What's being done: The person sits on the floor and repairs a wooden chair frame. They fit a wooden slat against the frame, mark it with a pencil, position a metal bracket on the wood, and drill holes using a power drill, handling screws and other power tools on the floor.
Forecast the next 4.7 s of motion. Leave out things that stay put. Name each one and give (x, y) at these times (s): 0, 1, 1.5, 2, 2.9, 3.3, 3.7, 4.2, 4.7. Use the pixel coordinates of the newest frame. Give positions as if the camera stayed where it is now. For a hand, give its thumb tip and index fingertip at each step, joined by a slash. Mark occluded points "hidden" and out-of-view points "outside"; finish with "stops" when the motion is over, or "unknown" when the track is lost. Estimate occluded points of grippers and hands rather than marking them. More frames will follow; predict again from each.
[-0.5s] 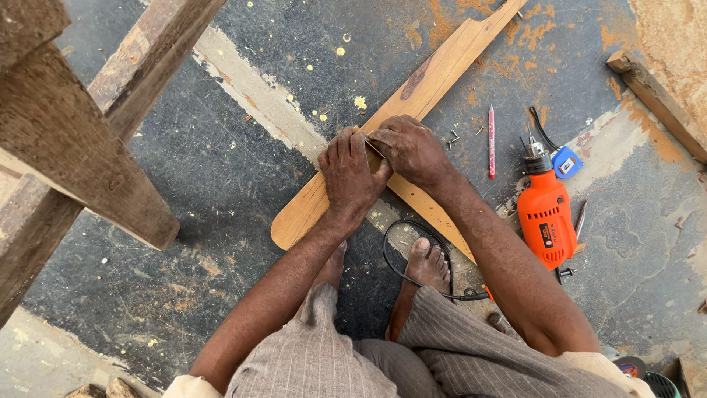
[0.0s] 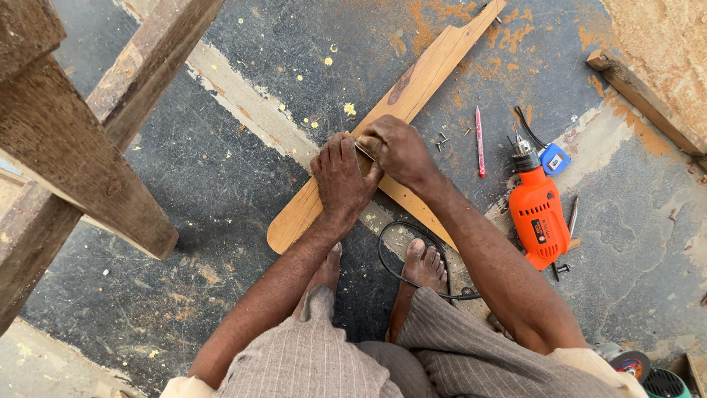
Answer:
orange power drill: (539, 218) (539, 218) (539, 218) (532, 227) (547, 195) (514, 192) (502, 196) (478, 232) (501, 260)
left hand: (383, 161)/(354, 132) (352, 211)/(356, 195) (321, 210)/(327, 184) (340, 235)/(335, 219) (496, 270)/(487, 240) (484, 261)/(473, 246) (525, 211)/(503, 160) (452, 162)/(462, 167) (492, 197)/(490, 182)
right hand: (348, 126)/(352, 119) (449, 304)/(448, 299) (465, 285)/(471, 291) (495, 291)/(509, 285) (500, 276)/(476, 234) (483, 266)/(476, 234) (470, 261)/(483, 243) (454, 295)/(452, 273) (476, 315)/(470, 278)

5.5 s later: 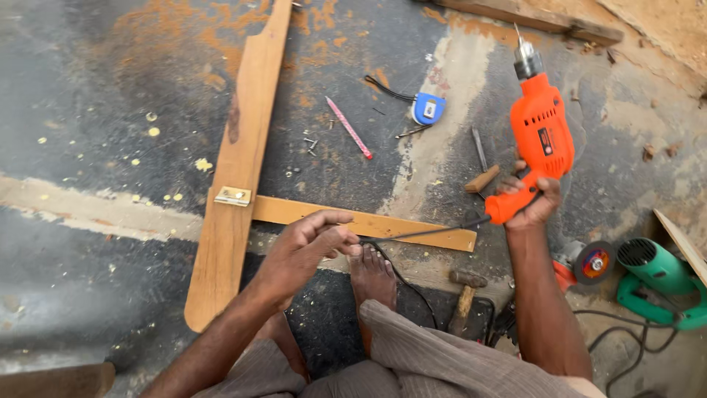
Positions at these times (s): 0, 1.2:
orange power drill: (542, 130) (514, 171)
left hand: (342, 229)/(352, 219) outside
right hand: (543, 174)/(522, 144) outside

